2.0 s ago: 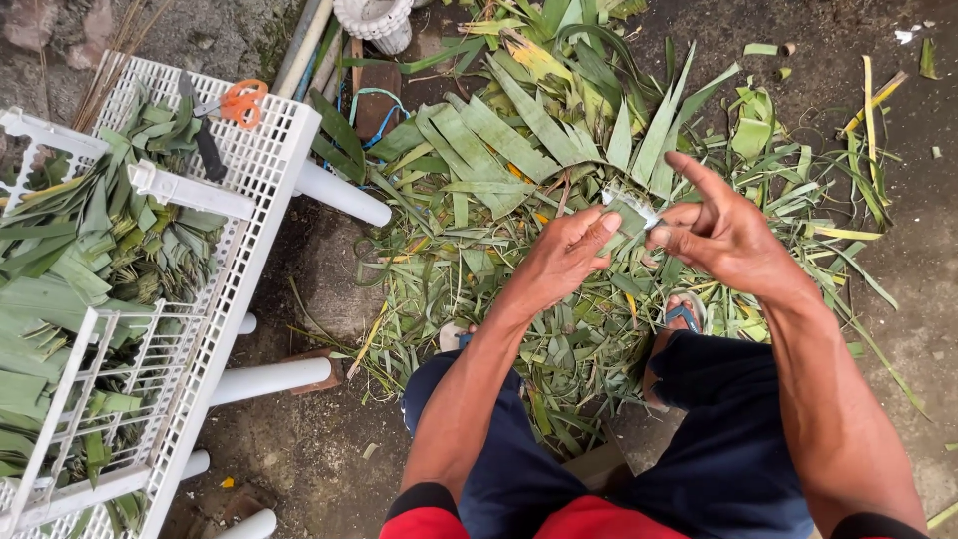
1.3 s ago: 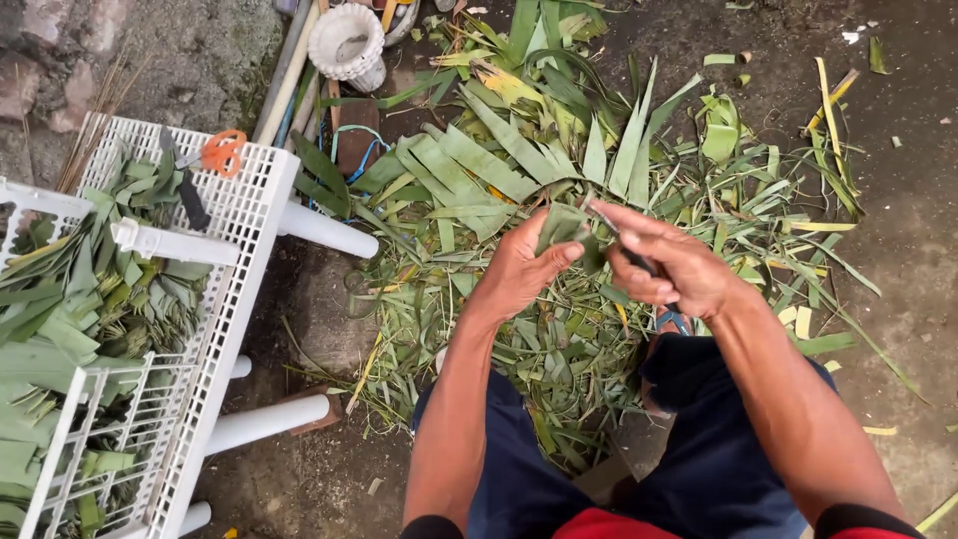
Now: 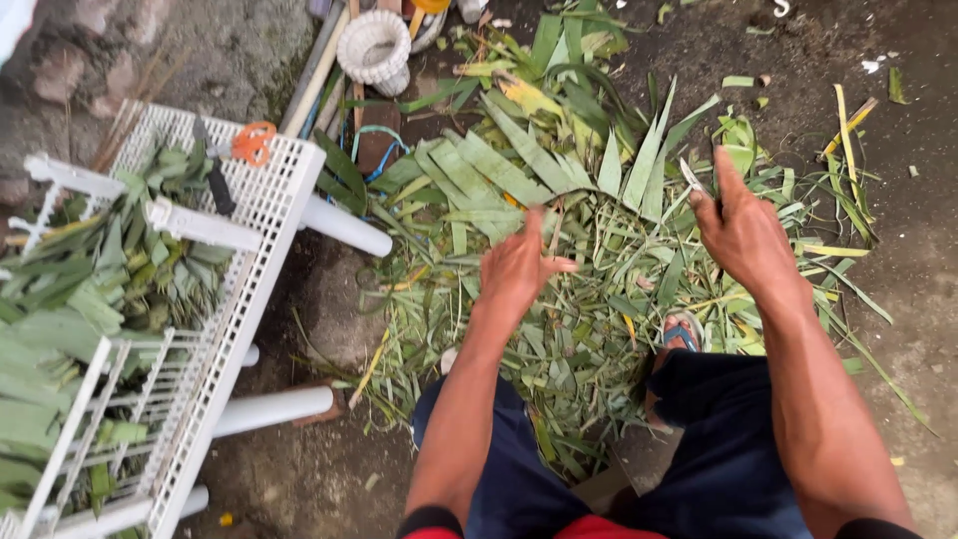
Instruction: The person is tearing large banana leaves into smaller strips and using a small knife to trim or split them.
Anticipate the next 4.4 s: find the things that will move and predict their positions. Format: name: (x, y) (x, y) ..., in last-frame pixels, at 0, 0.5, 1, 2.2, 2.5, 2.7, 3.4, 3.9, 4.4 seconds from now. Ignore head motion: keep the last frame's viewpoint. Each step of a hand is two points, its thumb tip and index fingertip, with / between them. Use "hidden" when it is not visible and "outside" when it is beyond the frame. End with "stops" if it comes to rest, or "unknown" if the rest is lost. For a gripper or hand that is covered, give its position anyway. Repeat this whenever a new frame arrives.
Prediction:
small knife with dark handle: (695, 183) (660, 230) (648, 202) (612, 232) (625, 229) (623, 227) (648, 244) (673, 251) (694, 271)
small folded leaf bundle: (483, 259) (361, 287) (240, 315) hidden hidden hidden hidden hidden hidden
left hand: (562, 263)/(551, 209) (506, 244)/(494, 224) (227, 311)/(236, 299) (314, 259)/(321, 252) (492, 296)/(474, 280) (493, 277)/(474, 264) (553, 249)/(533, 242) (470, 310)/(452, 299) (461, 321)/(447, 307)
right hand: (699, 196)/(718, 152) (666, 240)/(678, 211) (659, 212)/(663, 173) (616, 249)/(613, 244) (629, 252)/(630, 251) (631, 254)/(635, 251) (651, 261)/(656, 246) (664, 248)/(681, 267) (682, 269)/(700, 283)

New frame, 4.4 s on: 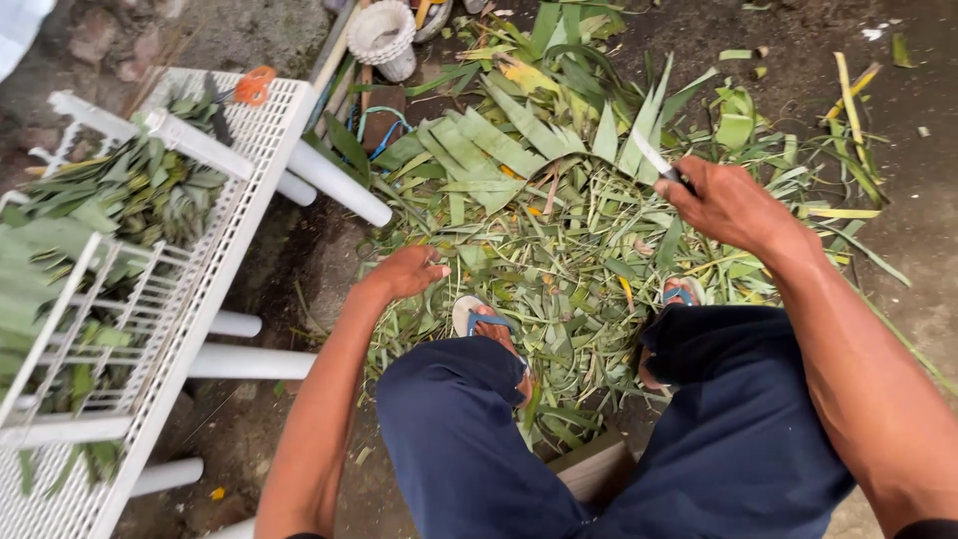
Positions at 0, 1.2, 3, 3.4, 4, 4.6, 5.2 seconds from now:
small knife with dark handle: (665, 166) (567, 185) stops
large split banana leaf: (510, 151) (510, 140) (513, 123) (531, 67) (502, 165) (503, 156) (497, 157)
left hand: (449, 270)/(438, 261) (516, 206)/(513, 192) (450, 162)/(459, 170) (407, 85)/(411, 101) (518, 246)/(521, 250) (570, 232)/(569, 224) (571, 231)/(560, 227)
right hand: (662, 189)/(683, 205) (611, 226)/(615, 219) (746, 112)/(746, 119) (732, 112)/(719, 126) (618, 238)/(616, 239) (600, 229)/(601, 228) (597, 218)/(603, 218)

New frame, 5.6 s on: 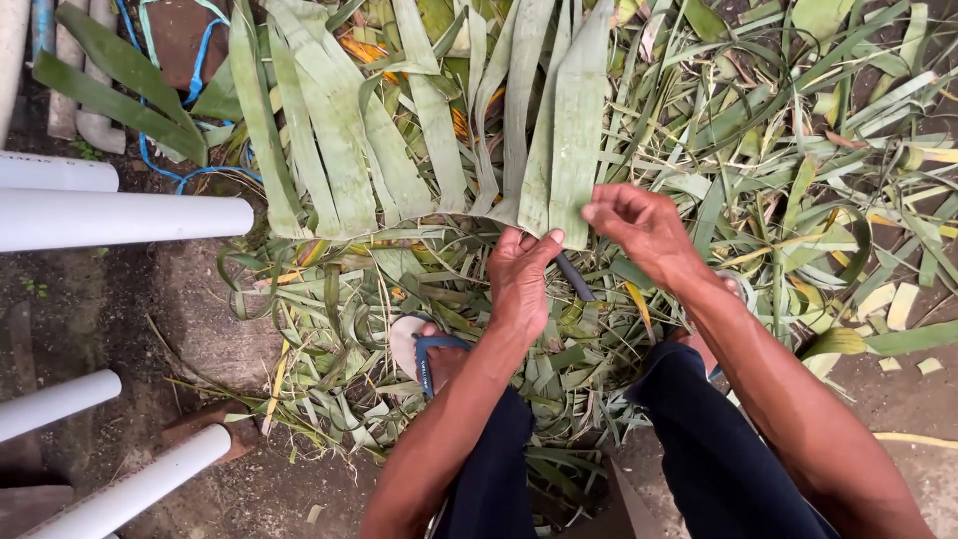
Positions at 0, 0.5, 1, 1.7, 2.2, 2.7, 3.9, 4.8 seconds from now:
large split banana leaf: (427, 135) (432, 132) (433, 134) (438, 131) (435, 134) (398, 144) (424, 144) (417, 142)
bunch of torn leaf strips: hidden hidden hidden hidden hidden (745, 103) (671, 114) (688, 110)
left hand: (562, 237)/(540, 221) (568, 239)/(547, 234) (568, 238)/(549, 226) (570, 240)/(555, 224) (567, 243)/(575, 245) (510, 227)/(527, 220) (565, 204)/(606, 221) (604, 248)/(614, 262)
right hand: (590, 215)/(585, 201) (586, 219)/(592, 223) (589, 220)/(595, 223) (590, 210)/(603, 218) (610, 147)/(624, 170) (826, 14)/(813, 27) (643, 132)/(627, 135) (656, 130)/(663, 143)

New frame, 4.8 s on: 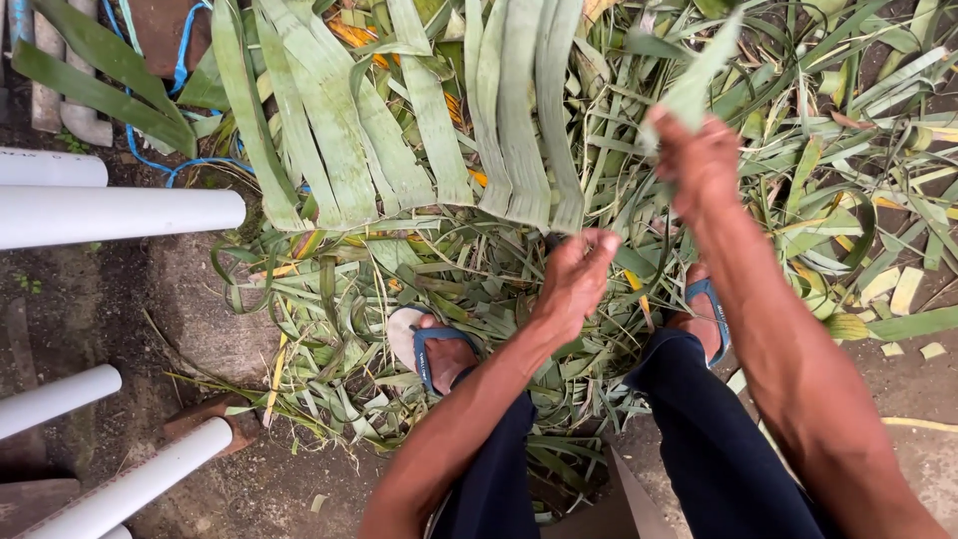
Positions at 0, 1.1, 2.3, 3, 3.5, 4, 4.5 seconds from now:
large split banana leaf: (412, 127) (421, 127) (415, 126) (388, 132) (404, 128) (404, 134) (404, 136)
bunch of torn leaf strips: (692, 87) (631, 114) (618, 150) (792, 55) (626, 122) (725, 72) (658, 129)
left hand: (605, 232)/(616, 246) (560, 206)/(567, 208) (572, 207)/(568, 195) (506, 225)/(510, 222) (544, 209)/(552, 221) (549, 245)/(569, 249) (563, 216)/(578, 218)
right hand: (659, 109)/(665, 122) (599, 195)/(614, 199) (581, 188)/(593, 192) (803, 47)/(800, 56) (583, 173)/(602, 179) (688, 88)/(751, 96) (619, 176)/(615, 165)

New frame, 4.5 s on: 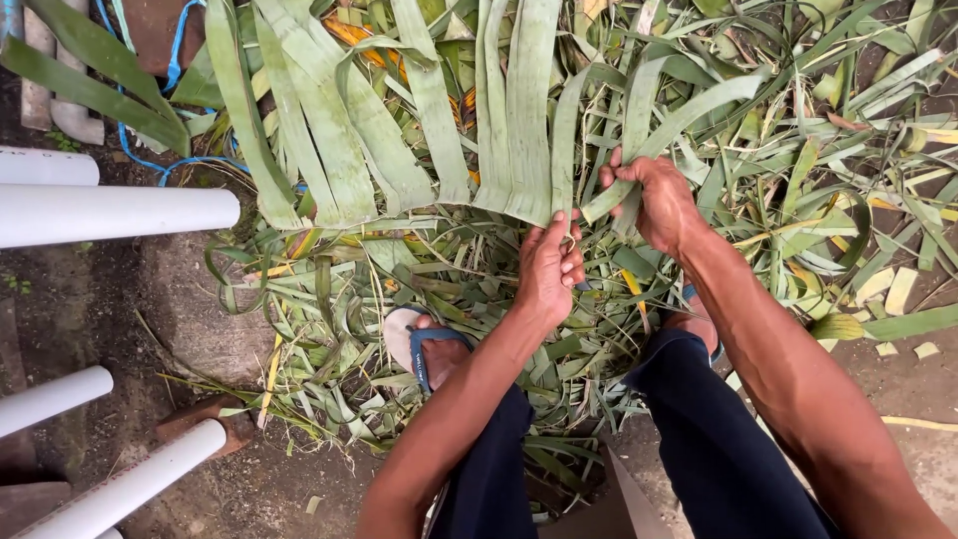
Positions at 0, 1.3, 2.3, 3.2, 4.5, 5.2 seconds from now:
bunch of torn leaf strips: (656, 127) (724, 59) (640, 114) (623, 113) (620, 129) (619, 135)
left hand: (560, 214)/(575, 216) (534, 232)/(570, 228) (543, 201)/(542, 208) (553, 199)/(554, 203) stops
right hand: (617, 174)/(612, 162) (680, 101)/(687, 105) (611, 163)/(609, 185) (588, 179)/(595, 189) (581, 182)/(597, 191) (580, 183)/(590, 189)

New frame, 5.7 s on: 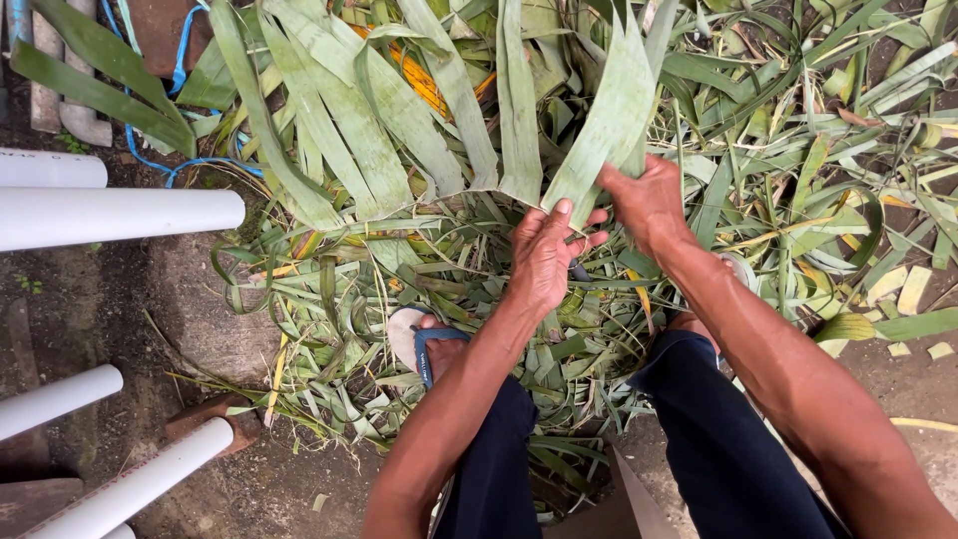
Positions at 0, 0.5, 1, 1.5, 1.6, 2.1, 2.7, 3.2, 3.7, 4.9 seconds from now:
large split banana leaf: (407, 127) (383, 121) (408, 132) (402, 122) (405, 125) (416, 134) (428, 144) (423, 139) (431, 145) (422, 128)
bunch of torn leaf strips: (636, 127) (722, 78) (635, 141) (663, 102) (675, 88) (682, 90) (672, 90) (636, 110) (699, 81) (657, 129)
left hand: (569, 200)/(573, 198) (496, 206)/(506, 204) (544, 204)/(570, 227) (573, 178)/(596, 183) (586, 182)/(605, 183) (578, 243)/(590, 235) (578, 256)/(582, 249) (586, 159)/(582, 146) (589, 235)/(594, 228) (586, 192)/(594, 196)
right hand: (590, 163)/(600, 175) outside/(871, 10) (589, 181)/(614, 183) (614, 132)/(655, 139) (635, 121)/(655, 125) (650, 159)/(635, 177) (624, 142)/(639, 145) (609, 185)/(617, 185) (664, 130)/(665, 139) (604, 194)/(619, 198)

